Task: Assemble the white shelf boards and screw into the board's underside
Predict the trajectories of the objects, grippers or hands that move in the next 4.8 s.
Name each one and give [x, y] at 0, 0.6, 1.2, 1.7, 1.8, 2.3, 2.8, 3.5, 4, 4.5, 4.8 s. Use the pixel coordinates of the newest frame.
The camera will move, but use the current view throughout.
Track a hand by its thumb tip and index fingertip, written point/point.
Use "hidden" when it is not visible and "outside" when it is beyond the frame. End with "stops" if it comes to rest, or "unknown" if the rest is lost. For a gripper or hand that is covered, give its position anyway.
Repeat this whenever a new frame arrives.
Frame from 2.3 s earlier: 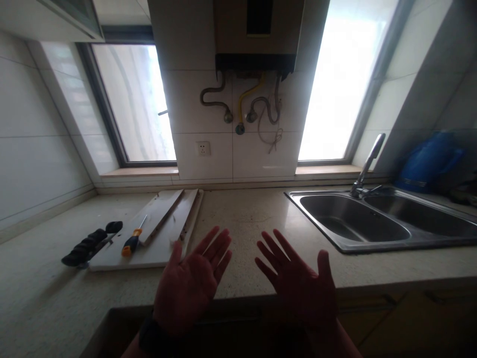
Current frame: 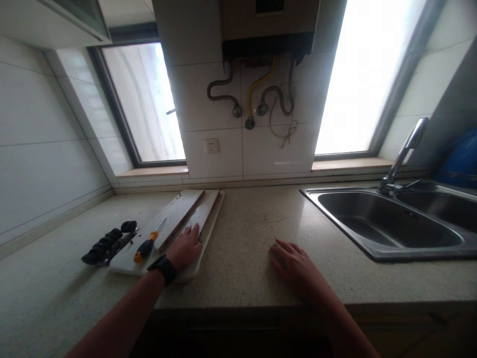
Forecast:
large white shelf board: [170, 235] [204, 241] [224, 246] [224, 246] [225, 247] [237, 247] [238, 249] [233, 243] stops
white wavy-edged rail: [200, 218] [225, 231] [243, 242] [238, 245] [239, 246] [238, 254] [238, 257] [231, 247] [234, 250] stops
white wavy-edged rail: [179, 214] [207, 213] [227, 220] [228, 219] [229, 219] [241, 224] [236, 225] stops
orange and black screwdriver: [148, 245] [172, 238] [187, 234] [188, 233] [188, 234] [198, 224] [193, 224] stops
left hand: [198, 241]/[197, 225] [205, 269]/[216, 238] [199, 287]/[224, 252] [192, 311]/[199, 249] [190, 310]/[200, 248] [176, 293]/[196, 247] [177, 279]/[188, 249] [180, 259]/[184, 245] [179, 262]/[183, 251] stops
right hand: [274, 261]/[271, 250] [278, 256]/[278, 235] [282, 241]/[281, 221] [284, 236]/[283, 224] [286, 238]/[285, 225] [302, 265]/[298, 247] [312, 259]/[303, 249] [294, 244]/[286, 236] [298, 248]/[293, 238] stops

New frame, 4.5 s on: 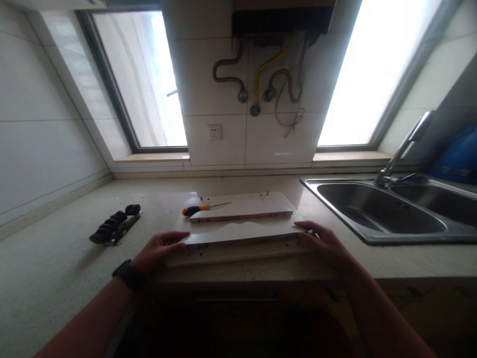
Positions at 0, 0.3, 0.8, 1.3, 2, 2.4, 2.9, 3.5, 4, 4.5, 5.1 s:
orange and black screwdriver: [198, 209] [198, 209] [198, 209] [198, 209] [190, 203] [235, 220] [303, 224] [315, 225] [311, 221] stops
left hand: [186, 243]/[189, 234] [186, 241]/[190, 233] [187, 244]/[190, 234] [183, 209]/[184, 207] [176, 208]/[180, 217] [220, 236]/[229, 241] [229, 259]/[236, 263] [183, 239]/[186, 237] [181, 249]/[188, 236] [182, 248]/[187, 236] [181, 245]/[186, 235]
right hand: [300, 233]/[296, 225] [301, 233]/[297, 226] [300, 236]/[295, 229] [304, 230]/[297, 228] [306, 226]/[300, 225] [267, 250]/[257, 227] [303, 218]/[293, 221] [315, 222]/[322, 232] [307, 231]/[299, 221] stops

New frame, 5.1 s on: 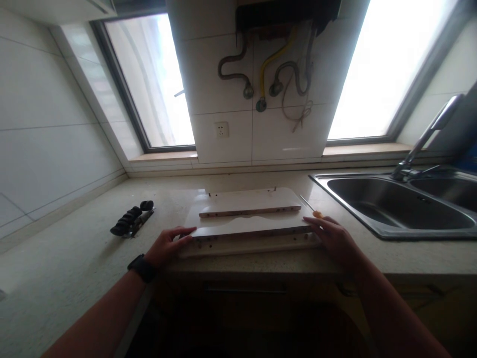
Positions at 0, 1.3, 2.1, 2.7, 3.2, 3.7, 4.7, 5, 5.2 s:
white wavy-edged rail: [252, 226] [251, 227] [251, 227] [251, 226] [251, 226] [252, 226] [255, 238] stops
left hand: [192, 237]/[196, 228] [192, 239]/[196, 229] [192, 241]/[193, 229] [191, 234]/[194, 227] [195, 236]/[196, 228] [196, 236]/[196, 229] [195, 245]/[197, 235] stops
right hand: [312, 227]/[305, 219] [313, 228]/[306, 223] [314, 230]/[309, 223] stops

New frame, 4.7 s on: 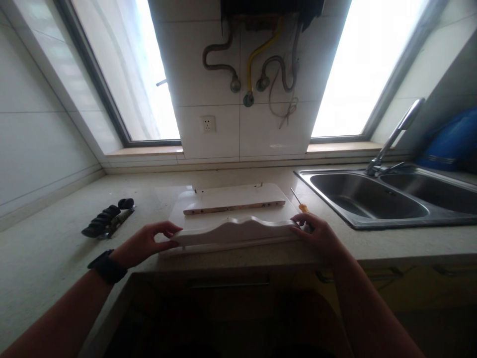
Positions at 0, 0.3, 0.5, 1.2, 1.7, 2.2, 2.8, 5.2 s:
large white shelf board: [235, 216] [235, 216] [235, 216] [235, 216] [235, 216] [235, 216] [235, 216] [229, 242]
white wavy-edged rail: [238, 233] [238, 232] [238, 232] [237, 232] [237, 234] [238, 234] [238, 235] [194, 243]
white wavy-edged rail: [235, 201] [235, 201] [235, 201] [235, 201] [235, 201] [235, 201] [235, 201] [236, 214]
left hand: [178, 243]/[180, 232] [178, 244]/[180, 233] [178, 245]/[179, 235] [180, 246]/[180, 238] [181, 247]/[180, 239] [181, 246]/[179, 239] [178, 244]/[183, 236] [207, 254]/[193, 225]
right hand: [292, 227]/[293, 221] [294, 225]/[293, 219] [294, 225]/[293, 219] [292, 225]/[293, 219] [292, 228]/[293, 224] [292, 228]/[293, 223] [309, 219]/[305, 218] [273, 228]/[267, 217]

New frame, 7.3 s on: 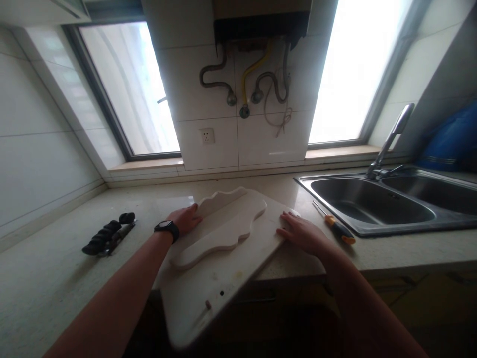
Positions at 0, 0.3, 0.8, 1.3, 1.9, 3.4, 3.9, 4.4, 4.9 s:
large white shelf board: [224, 255] [226, 255] [234, 246] [233, 240] [224, 235] stops
white wavy-edged rail: [218, 201] [220, 203] [228, 201] [229, 198] [223, 195] stops
white wavy-edged rail: [225, 232] [227, 234] [229, 229] [228, 223] [227, 220] [231, 219] [228, 222] [227, 219] [224, 215]
left hand: [201, 218]/[196, 213] [205, 217]/[202, 209] [173, 245]/[179, 234] [175, 243]/[179, 229] [177, 241]/[179, 224] [184, 220]/[186, 224] [183, 221]/[184, 230] stops
right hand: [279, 231]/[282, 216] [286, 255]/[287, 221] [280, 274]/[299, 243] [267, 266]/[287, 239] [283, 248]/[286, 231] unknown

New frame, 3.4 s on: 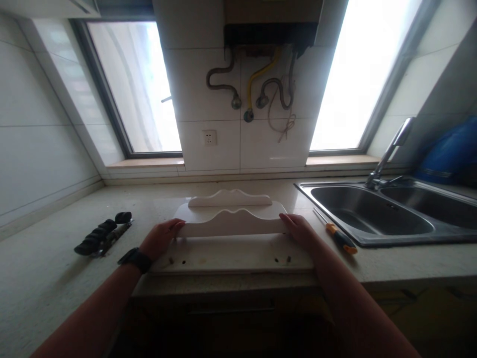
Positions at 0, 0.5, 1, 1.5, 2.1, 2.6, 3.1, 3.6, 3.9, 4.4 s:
white wavy-edged rail: [232, 223] [228, 226] [228, 223] [225, 218] [225, 222] [230, 230] [228, 233] [229, 236] stops
left hand: [184, 223]/[185, 226] [183, 223]/[183, 232] [183, 224]/[182, 233] [183, 224]/[181, 235] [182, 224]/[179, 235] [183, 229]/[181, 239] [180, 232]/[177, 241] [178, 236]/[174, 244] [177, 239]/[173, 246] [177, 239]/[171, 248]

